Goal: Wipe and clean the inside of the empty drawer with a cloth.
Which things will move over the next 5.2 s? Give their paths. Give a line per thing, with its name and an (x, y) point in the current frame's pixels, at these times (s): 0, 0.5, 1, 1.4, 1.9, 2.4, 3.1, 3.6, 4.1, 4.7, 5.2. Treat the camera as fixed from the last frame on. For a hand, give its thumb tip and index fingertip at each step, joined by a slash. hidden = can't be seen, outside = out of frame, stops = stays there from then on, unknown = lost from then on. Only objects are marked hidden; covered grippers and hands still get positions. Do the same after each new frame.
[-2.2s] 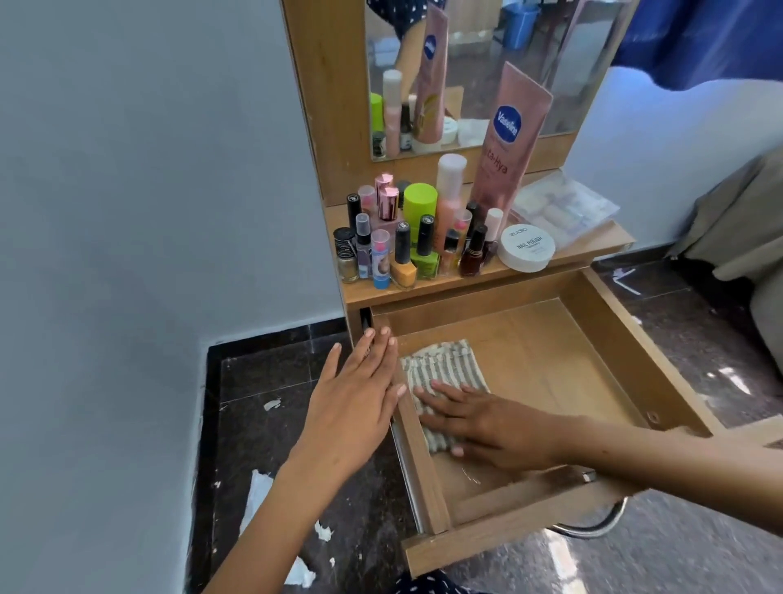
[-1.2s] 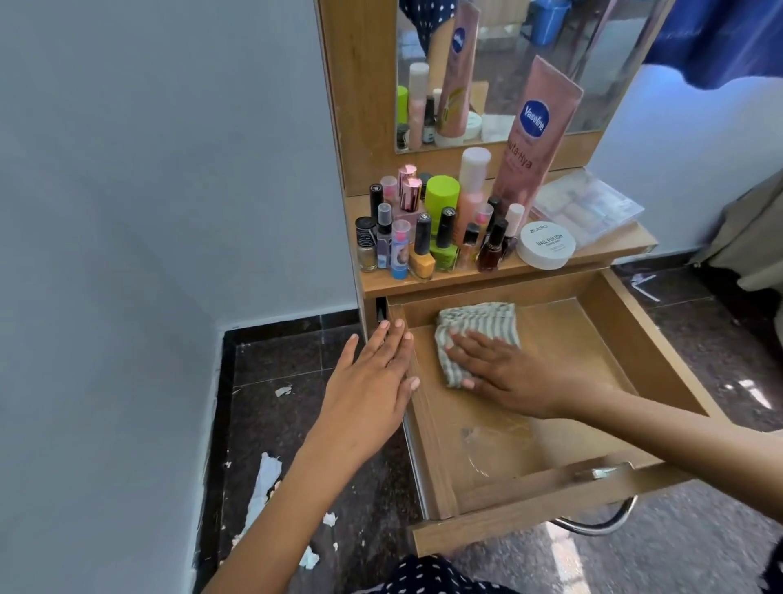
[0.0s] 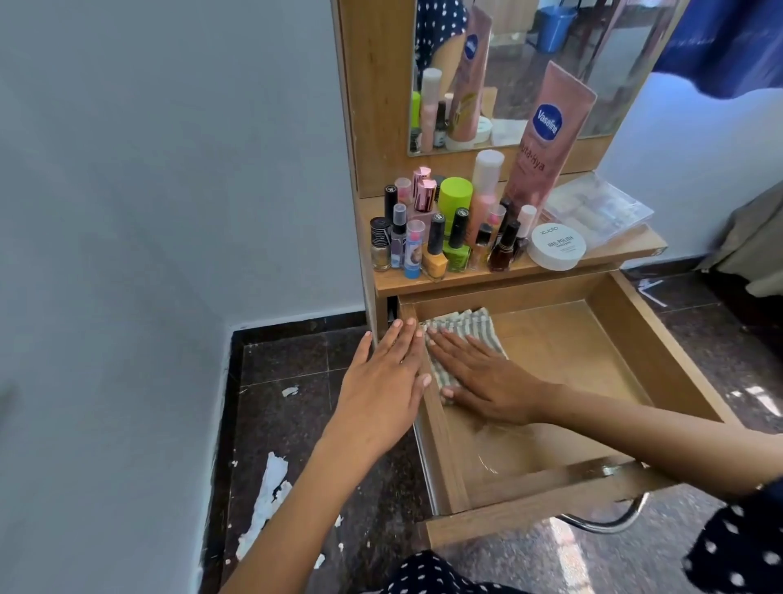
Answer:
green and white striped cloth: (465, 347) (556, 342) (575, 337) (573, 326) (588, 364) (557, 339) (467, 393) (467, 397) (467, 361) (500, 348) (464, 344)
left hand: (428, 364)/(422, 316) (503, 345)/(481, 304) (497, 356)/(477, 322) (484, 347)/(456, 311) (480, 349)/(454, 317) (482, 349)/(456, 319) (446, 368)/(434, 312) (438, 357)/(428, 310) (450, 355)/(425, 311) (455, 361)/(428, 311) (455, 364)/(429, 314)
right hand: (443, 386)/(430, 336) (518, 379)/(533, 321) (536, 359)/(554, 318) (535, 347)/(579, 306) (552, 374)/(595, 337) (531, 339)/(556, 316) (461, 414)/(442, 364) (462, 432)/(435, 377) (448, 398)/(442, 342) (480, 373)/(477, 325) (439, 383)/(425, 337)

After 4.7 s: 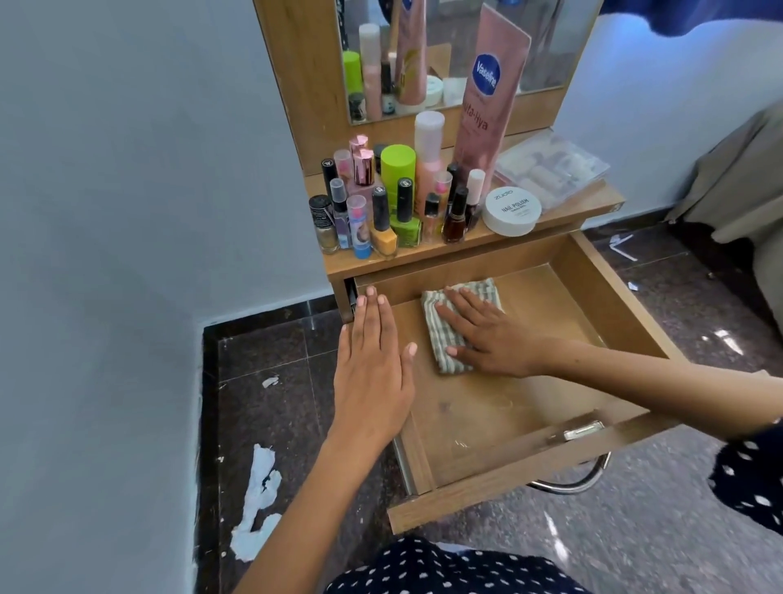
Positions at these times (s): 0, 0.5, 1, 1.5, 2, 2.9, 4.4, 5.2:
green and white striped cloth: (461, 321) (425, 320) (447, 410) (492, 380) (455, 401) (445, 396) (559, 306) (531, 367)
left hand: (410, 340)/(380, 291) (409, 343)/(382, 294) (408, 344)/(379, 296) (407, 342)/(376, 294) (406, 341)/(375, 295) (402, 340)/(372, 293) (433, 325)/(407, 298) (435, 326)/(409, 310)
right hand: (441, 348)/(438, 299) (402, 362)/(386, 316) (448, 433)/(412, 401) (502, 410)/(462, 368) (462, 437)/(414, 392) (444, 429)/(405, 364) (477, 329)/(536, 288) (447, 372)/(512, 338)

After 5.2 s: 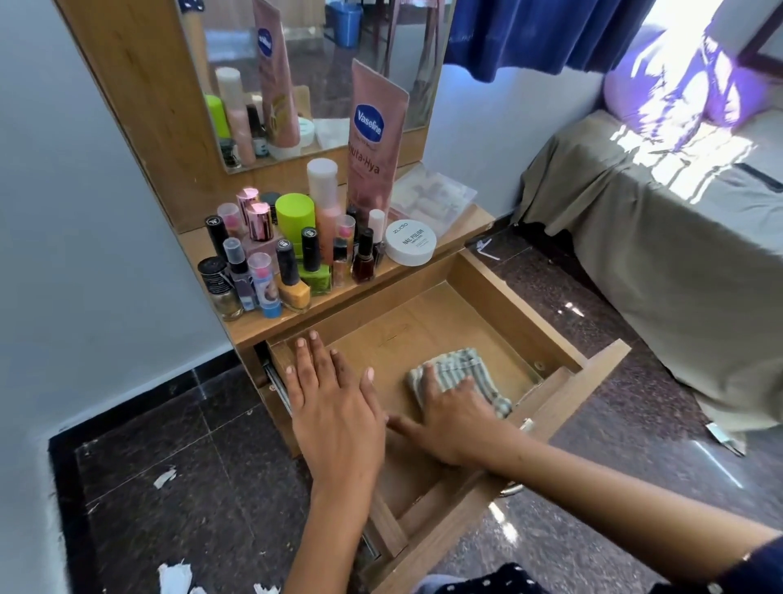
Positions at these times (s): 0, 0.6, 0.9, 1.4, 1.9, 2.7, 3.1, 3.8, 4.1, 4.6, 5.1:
green and white striped cloth: (459, 382) (496, 350) (466, 319) (436, 307) (477, 329) (426, 179) (432, 186) stops
clear flat plastic case: (432, 200) (432, 200) (432, 200) (432, 200) (432, 200) (464, 209) (479, 213) (462, 216) (464, 211) (464, 213) (471, 218)
left hand: (364, 368)/(331, 356) (366, 371)/(335, 365) (366, 374)/(333, 365) (367, 376)/(338, 363) (427, 369)/(398, 331) (450, 301)/(428, 266) (455, 274)/(463, 228) (441, 259)/(432, 206) (441, 269)/(431, 211) (435, 277)/(431, 210) (438, 283)/(430, 217)
right hand: (385, 411)/(434, 358) (423, 378)/(469, 336) (422, 350)/(440, 313) (427, 326)/(433, 298) (485, 331)/(479, 324) (413, 190)/(414, 192) (488, 213)/(493, 194) (444, 224)/(476, 166) (442, 221)/(478, 160) (439, 222)/(479, 154) (447, 230)/(493, 161)

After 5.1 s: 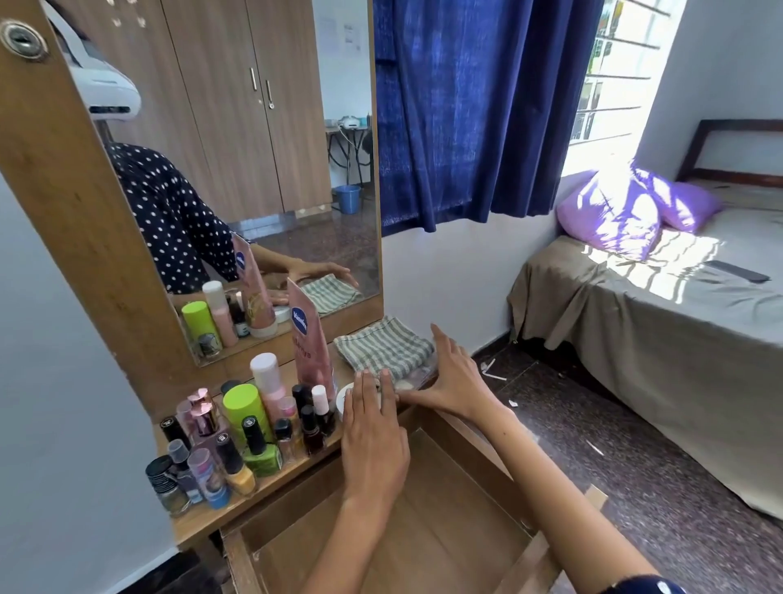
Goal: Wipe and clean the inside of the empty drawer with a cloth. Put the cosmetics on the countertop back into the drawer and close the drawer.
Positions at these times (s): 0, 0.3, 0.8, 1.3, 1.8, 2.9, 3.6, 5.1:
clear flat plastic case: (418, 375) (421, 374) (457, 419) (405, 486) (399, 480) stops
glitter nail polish with wide black cap: (168, 486) (168, 486) (168, 486) (168, 486) (168, 486) (168, 486) (168, 481) (265, 556)
left hand: (396, 441)/(379, 379) (395, 445)/(381, 383) (374, 433)/(379, 376) (359, 531)/(357, 474) (388, 551)/(387, 494) (234, 587)/(249, 551) (169, 504)/(152, 465) (179, 574)/(182, 543)
right hand: (393, 391)/(431, 321) (404, 398)/(444, 332) (452, 456)/(484, 396) (391, 518)/(431, 463) (389, 531)/(425, 462) (249, 564)/(254, 554) (228, 567)/(224, 570) (273, 577)/(259, 552)

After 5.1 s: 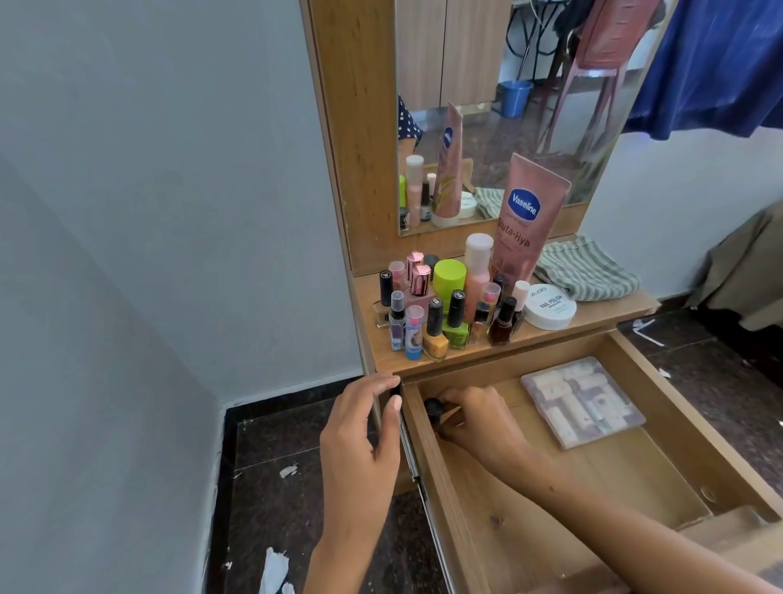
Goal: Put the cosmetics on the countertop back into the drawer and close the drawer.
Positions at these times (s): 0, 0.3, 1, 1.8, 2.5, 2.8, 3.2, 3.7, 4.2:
orange-yellow nail polish: (436, 336) (436, 336) (445, 333) (468, 411) (451, 413) stops
green nail polish: (455, 328) (455, 328) (455, 328) (455, 328) (455, 328) (458, 330) (463, 334) (491, 396) (470, 407)
left hand: (398, 398)/(402, 376) (396, 388)/(396, 367) (450, 336)/(443, 316) (416, 380)/(419, 357) (444, 362)/(454, 321) (453, 338)/(469, 288) (460, 342)/(470, 323) (490, 372)/(498, 341) (437, 378)/(445, 352)
right hand: (439, 432)/(428, 408) (456, 427)/(444, 404) (460, 366)/(463, 333) (461, 404)/(465, 395) (454, 411)/(457, 382) (481, 394)/(482, 379) (484, 375)/(486, 362) (484, 393)/(492, 381) (466, 396)/(472, 387)

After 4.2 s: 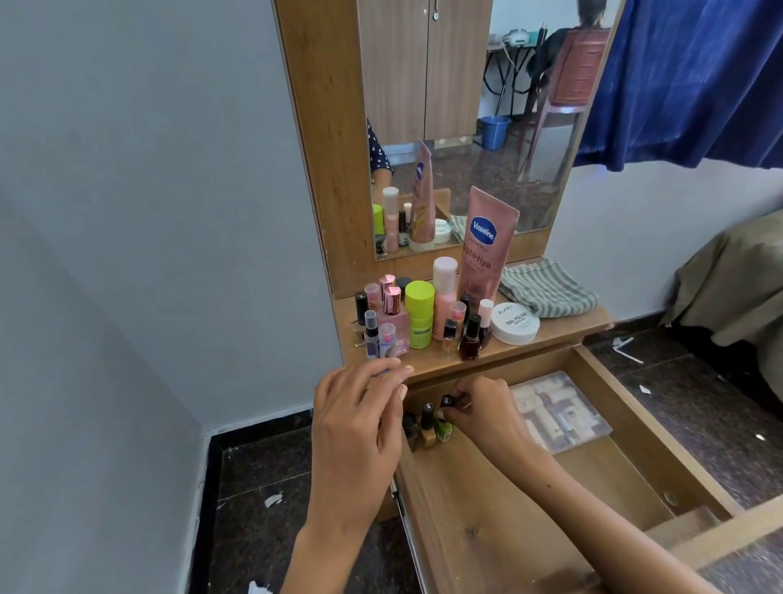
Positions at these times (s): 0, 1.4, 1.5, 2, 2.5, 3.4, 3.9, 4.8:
pale nail polish with slim black cap: (361, 320) (340, 327) (324, 332) (424, 420) (468, 412) hidden hidden hidden
dark red nail polish: (470, 342) (470, 342) (470, 342) (470, 342) (470, 342) (470, 342) (473, 340) (469, 412)
left hand: (402, 391)/(410, 367) (341, 320)/(337, 309) (326, 327)/(322, 315) (429, 407)/(432, 384) (404, 407)/(412, 389) (459, 443)/(463, 394) (466, 435)/(466, 392) (467, 430)/(472, 392)
right hand: (440, 412)/(445, 403) (435, 408)/(433, 401) (435, 406)/(435, 401) (425, 423)/(423, 403) (468, 407)/(477, 410) (475, 395)/(468, 385) (468, 346)/(481, 322) (477, 410)/(466, 393)

